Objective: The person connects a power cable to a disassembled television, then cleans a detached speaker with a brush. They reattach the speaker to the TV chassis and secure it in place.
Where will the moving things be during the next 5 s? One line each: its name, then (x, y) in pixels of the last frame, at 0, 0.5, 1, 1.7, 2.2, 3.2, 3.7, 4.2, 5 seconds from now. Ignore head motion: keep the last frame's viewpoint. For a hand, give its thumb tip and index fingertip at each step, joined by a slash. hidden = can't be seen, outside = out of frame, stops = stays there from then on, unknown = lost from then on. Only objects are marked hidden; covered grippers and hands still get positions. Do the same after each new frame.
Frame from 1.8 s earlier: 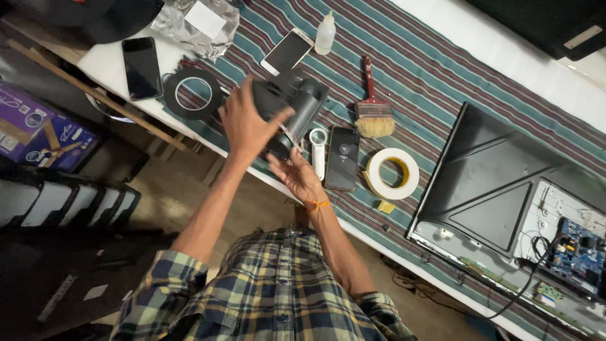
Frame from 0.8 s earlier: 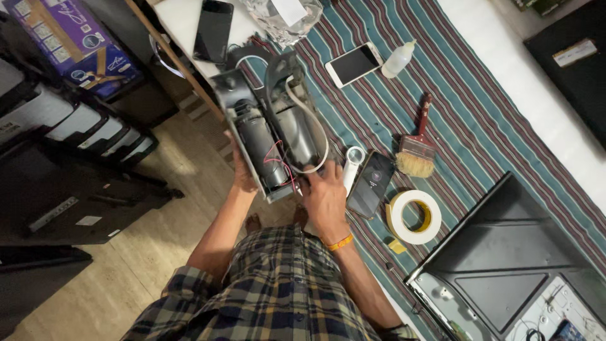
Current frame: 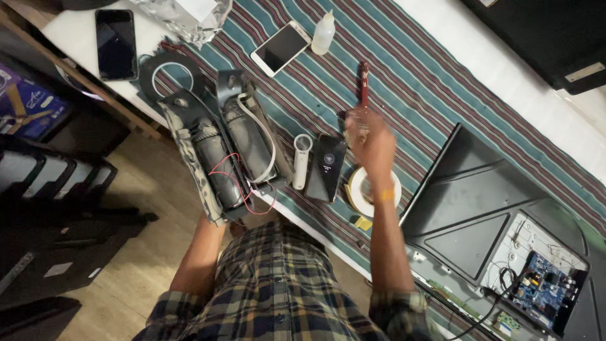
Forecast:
black speaker housing: (204, 156) (190, 193) (229, 227) (251, 269) (297, 292) (269, 260) (274, 248) (286, 241) (300, 229)
black speaker housing with ribbon cable: (252, 131) (242, 157) (270, 222) (300, 300) (348, 306) (387, 248) (380, 231) (384, 288) (384, 288)
red-handled paintbrush: (363, 106) (379, 118) (364, 239) outside outside (366, 265) (375, 255) (309, 282) (326, 305)
left hand: (208, 155)/(239, 152) (205, 183)/(236, 178) (218, 224)/(252, 217) (241, 273)/(278, 267) (284, 282)/(316, 277) (245, 249)/(283, 235) (252, 242)/(284, 231) (255, 213)/(303, 217) (277, 215)/(326, 215)
right hand: (339, 130)/(352, 117) (385, 119)/(388, 116) (362, 245)/(371, 224) outside outside (369, 270)/(368, 251) (374, 260)/(375, 244) (295, 304)/(310, 291) (313, 301)/(322, 289)

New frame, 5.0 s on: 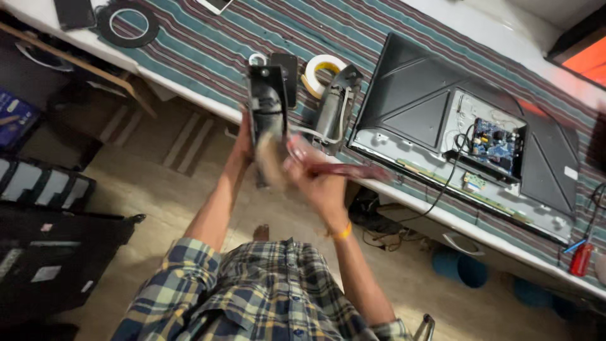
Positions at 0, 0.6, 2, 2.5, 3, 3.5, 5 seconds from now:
black speaker housing: (267, 116) (269, 118) (283, 144) (280, 127) (265, 122) (269, 108) (244, 78)
red-handled paintbrush: (301, 165) (288, 186) (296, 96) (311, 100) (335, 120) (291, 139) (333, 168)
left hand: (241, 99)/(287, 102) (251, 93)/(292, 99) (271, 101)/(299, 96) (274, 92)/(296, 98) (238, 95)/(284, 102) (245, 90)/(289, 91) (210, 58)/(241, 52)
right hand: (287, 157)/(292, 142) (287, 170)/(290, 166) (286, 110)/(297, 85) (301, 108)/(310, 90) (314, 117)/(322, 99) (280, 141)/(287, 136) (331, 166)/(330, 157)

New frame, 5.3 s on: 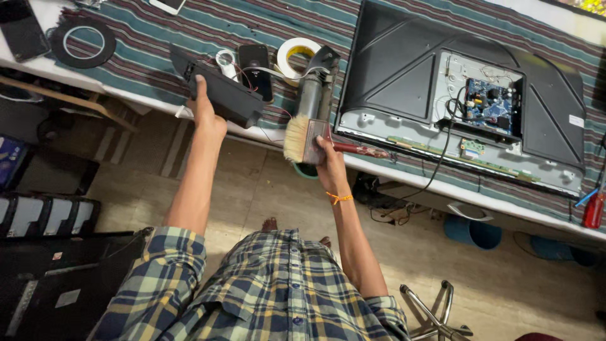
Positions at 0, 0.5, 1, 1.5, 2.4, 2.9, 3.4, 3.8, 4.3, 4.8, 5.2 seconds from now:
black speaker housing: (220, 90) (226, 85) (199, 87) (184, 75) (197, 69) stops
black speaker housing with ribbon cable: (315, 97) (311, 101) (320, 114) (320, 115) (276, 122) (271, 132) (262, 111) (262, 110) (267, 118) (260, 101) (259, 101)
red-handled paintbrush: (323, 143) (325, 153) (335, 173) (338, 171) (309, 180) (311, 132) (291, 175) (291, 177) (312, 122) (269, 162) (267, 148)
left hand: (193, 62)/(195, 71) (227, 68)/(192, 57) (235, 101)/(225, 97) (200, 69)/(171, 57) (270, 100)/(276, 99) (282, 99)/(272, 89) (273, 83)/(264, 75) (275, 84)/(262, 74) (280, 86)/(265, 74) (241, 72)/(250, 65) (236, 68)/(252, 74)
right hand: (319, 137)/(313, 133) (318, 149)/(318, 154) (332, 169)/(331, 157) (336, 169)/(333, 158) (308, 179)/(304, 168) (297, 143)/(306, 134) (287, 161)/(293, 150) (285, 161)/(289, 149) (291, 141)/(299, 140) (262, 156)/(270, 153) (270, 162)/(275, 154)

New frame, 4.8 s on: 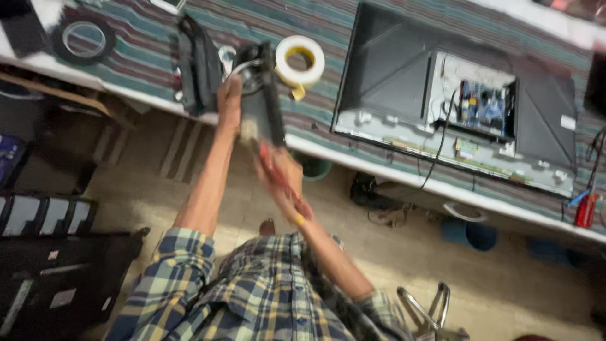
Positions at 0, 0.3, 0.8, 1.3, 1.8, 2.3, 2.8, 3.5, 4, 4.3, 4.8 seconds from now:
black speaker housing with ribbon cable: (259, 97) (259, 96) (250, 95) (265, 107) (272, 121) (268, 120) (267, 111) (261, 107) (256, 94) (250, 99) (254, 105)
red-handled paintbrush: (267, 159) (265, 146) (260, 216) (314, 139) (324, 73) (338, 61) (294, 106) (291, 145) (316, 141) (295, 183) (295, 165)
left hand: (240, 70)/(250, 64) (236, 66)/(251, 73) (236, 61)/(248, 65) (261, 78)/(261, 72) (266, 92)/(264, 93) (262, 89)/(259, 89) (254, 75)/(256, 83) (257, 80)/(259, 86) (240, 59)/(240, 82) (231, 64)/(237, 82) (245, 71)/(248, 84)
right hand: (260, 153)/(269, 150) (268, 160)/(274, 153) (273, 197)/(265, 185) (294, 148)/(298, 134) (307, 75)/(317, 61) (313, 68)/(333, 49) (290, 123)/(295, 115) (283, 133)/(291, 118) (300, 153)/(306, 147) (288, 187)/(296, 164) (290, 170)/(295, 158)

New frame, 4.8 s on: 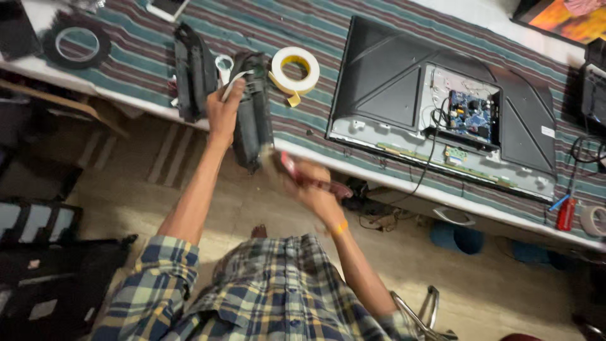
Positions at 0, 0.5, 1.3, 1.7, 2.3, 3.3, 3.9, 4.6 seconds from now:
black speaker housing with ribbon cable: (251, 112) (269, 138) (252, 113) (248, 113) (243, 106) (255, 97) (252, 111) (258, 121)
red-handled paintbrush: (291, 170) (322, 91) (278, 190) (281, 163) (287, 170) (258, 144) (256, 185) (279, 107)
left hand: (242, 79)/(245, 91) (276, 98)/(270, 105) (248, 79)/(247, 91) (239, 81)/(244, 95) (214, 71)/(226, 86) (243, 66)/(248, 89) (234, 72)/(232, 95) (237, 80)/(238, 99)
right hand: (285, 176)/(290, 164) (306, 104)/(310, 107) (277, 189)/(282, 175) (271, 170)/(280, 157) (281, 180)/(286, 173) (266, 164)/(257, 145) (259, 194)/(259, 185) (285, 113)/(287, 113)

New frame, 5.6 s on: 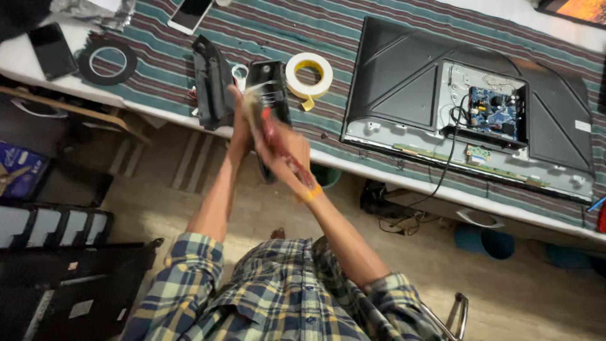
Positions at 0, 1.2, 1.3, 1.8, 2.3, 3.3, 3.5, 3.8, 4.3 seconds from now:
black speaker housing: (212, 82) (212, 82) (212, 82) (214, 76) (160, 69) (171, 53) (267, 52) (373, 66) (343, 143)
black speaker housing with ribbon cable: (270, 106) (288, 143) (290, 145) (287, 159) (316, 156) (502, 188) (570, 201) outside (604, 226)
red-handled paintbrush: (269, 128) (322, 125) stops
left hand: (225, 80)/(267, 90) (292, 117)/(278, 112) (291, 117)/(281, 112) (238, 87)/(194, 61) (160, 73)/(120, 59) (122, 56)/(147, 21) (224, 55)/(245, 25) (362, 68)/(359, 51) (333, 153)/(315, 129)
right hand: (268, 146)/(275, 125) (264, 162)/(290, 136) (274, 155)/(292, 137) (273, 169)/(289, 153) (300, 168)/(317, 151) (520, 205)/(510, 181) (596, 218)/(582, 194) outside outside

